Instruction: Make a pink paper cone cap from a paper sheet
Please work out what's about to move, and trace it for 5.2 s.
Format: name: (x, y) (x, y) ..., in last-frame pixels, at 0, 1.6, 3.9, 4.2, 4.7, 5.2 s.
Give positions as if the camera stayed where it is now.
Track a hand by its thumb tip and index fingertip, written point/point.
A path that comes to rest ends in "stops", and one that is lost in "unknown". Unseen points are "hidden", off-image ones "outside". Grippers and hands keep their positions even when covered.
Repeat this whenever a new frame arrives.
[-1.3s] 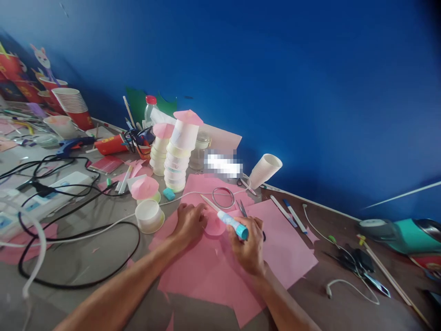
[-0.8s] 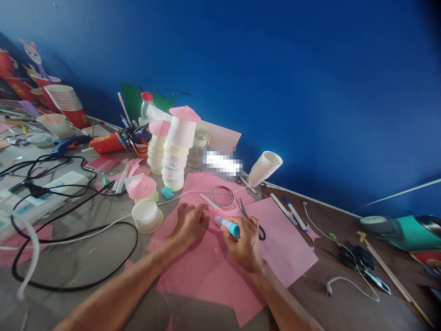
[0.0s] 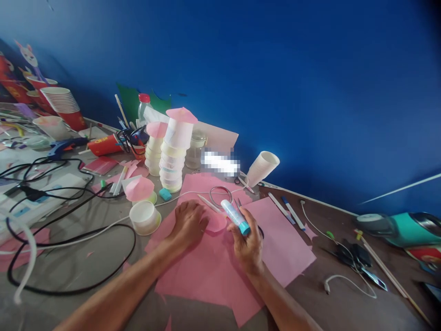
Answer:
blue and white glue stick: (236, 217) (222, 225) (230, 215) (217, 223) (240, 213) (238, 207)
pink paper cone: (215, 221) (206, 214) hidden (205, 208) (204, 205) (218, 220)
left hand: (205, 216)/(206, 213) (211, 208)/(213, 204) unknown
right hand: (234, 223)/(238, 209) (221, 231)/(217, 218) (231, 225)/(225, 209) (218, 230)/(210, 217) (236, 221)/(239, 207) (232, 216)/(240, 202)

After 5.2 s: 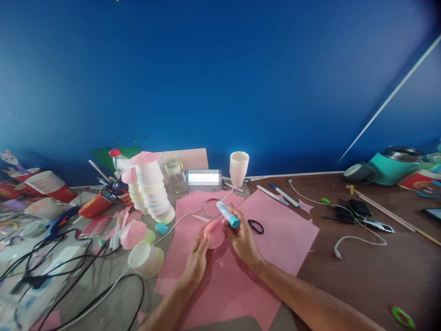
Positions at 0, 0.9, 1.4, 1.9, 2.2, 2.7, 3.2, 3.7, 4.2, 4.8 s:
blue and white glue stick: (228, 214) (216, 239) (213, 239) (215, 236) (213, 234) (220, 224) (218, 229) (212, 236) (210, 240) (220, 226)
pink paper cone: (214, 234) (208, 235) (204, 236) (202, 234) (201, 232) (208, 230) (209, 230) (208, 231) (206, 237) (203, 236)
right hand: (226, 224)/(228, 208) (220, 248)/(210, 235) (219, 249)/(206, 238) (213, 245)/(206, 231) (222, 243)/(206, 235) (219, 228)/(216, 221) (222, 235)/(213, 228) (219, 248)/(207, 244) (220, 251)/(206, 247) (222, 233)/(216, 223)

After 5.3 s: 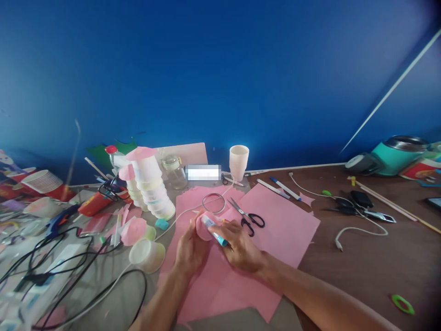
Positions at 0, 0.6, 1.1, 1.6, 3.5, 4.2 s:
blue and white glue stick: (215, 232) (209, 242) (212, 237) (209, 239) (209, 242) (219, 227)
left hand: (196, 215)/(204, 211) (191, 215)/(207, 215) (189, 216)/(204, 210) (189, 215)/(208, 212) (174, 213)/(203, 211) (184, 217)/(209, 213)
right hand: (221, 239)/(207, 230) (222, 246)/(203, 243) (217, 244)/(203, 237) (219, 246)/(203, 240) (219, 247)/(206, 249) (217, 223)/(218, 229)

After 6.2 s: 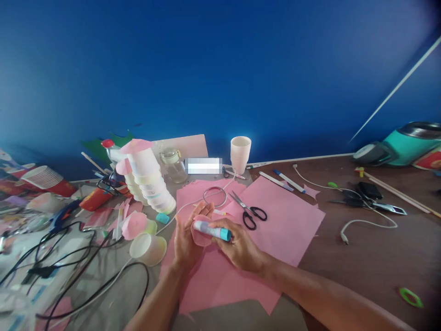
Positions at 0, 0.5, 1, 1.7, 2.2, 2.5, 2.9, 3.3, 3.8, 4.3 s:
blue and white glue stick: (213, 231) (212, 233) (219, 223) (219, 229) (221, 224) (221, 223) (221, 223) (222, 221) (230, 209) (230, 202)
pink paper cone: (202, 232) (203, 231) (206, 227) (210, 222) stops
right hand: (215, 237)/(207, 232) (220, 237)/(209, 237) (222, 228)/(212, 222) (222, 233)/(213, 234) (222, 230)/(215, 224) (222, 229)/(214, 221) (222, 228)/(214, 220) (223, 226)/(216, 218) (229, 214)/(228, 207) (222, 221)/(225, 197)

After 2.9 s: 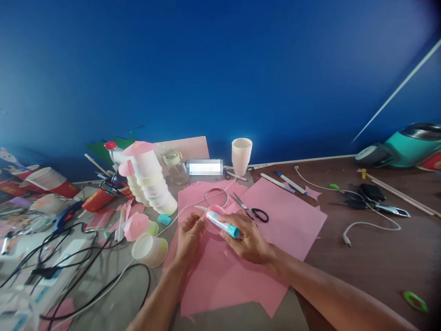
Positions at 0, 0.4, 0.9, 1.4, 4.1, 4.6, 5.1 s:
blue and white glue stick: (223, 224) (224, 223) (232, 211) (232, 204) (217, 223) (229, 212) (227, 212)
left hand: (207, 216)/(204, 218) (208, 216)/(205, 223) (205, 216)/(201, 222) (205, 216)/(202, 222) (186, 214)/(204, 206) (191, 210)/(210, 207) (207, 214)/(211, 215)
right hand: (224, 230)/(216, 221) (224, 227)/(218, 220) (231, 215)/(230, 208) (224, 222)/(227, 198) (220, 229)/(209, 218) (226, 211)/(223, 214) (229, 215)/(224, 205)

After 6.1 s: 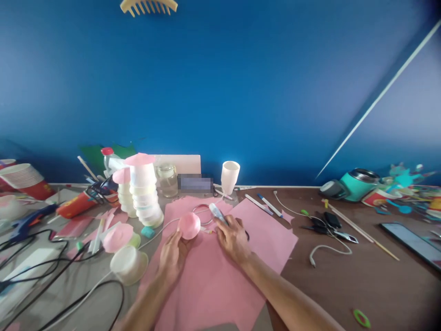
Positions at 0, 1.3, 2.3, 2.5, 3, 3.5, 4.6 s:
blue and white glue stick: (218, 216) (202, 229) stops
pink paper cone: (189, 225) (187, 225) (202, 239) (209, 231) (215, 223) (214, 225) (198, 241)
short white paper cup: (129, 265) (129, 265) (129, 265) (129, 265) (129, 265) (130, 264) (196, 249)
left hand: (185, 225)/(188, 223) (182, 224)/(186, 226) (191, 234)/(203, 234) (183, 232)/(199, 228) (191, 228)/(193, 223) (135, 260)/(109, 246) (207, 254)/(198, 246)
right hand: (219, 226)/(211, 218) (204, 197)/(206, 190) (210, 230)/(212, 240) (214, 225)/(217, 235) (225, 217)/(224, 230) (225, 217)/(224, 229) (207, 256)/(197, 242)

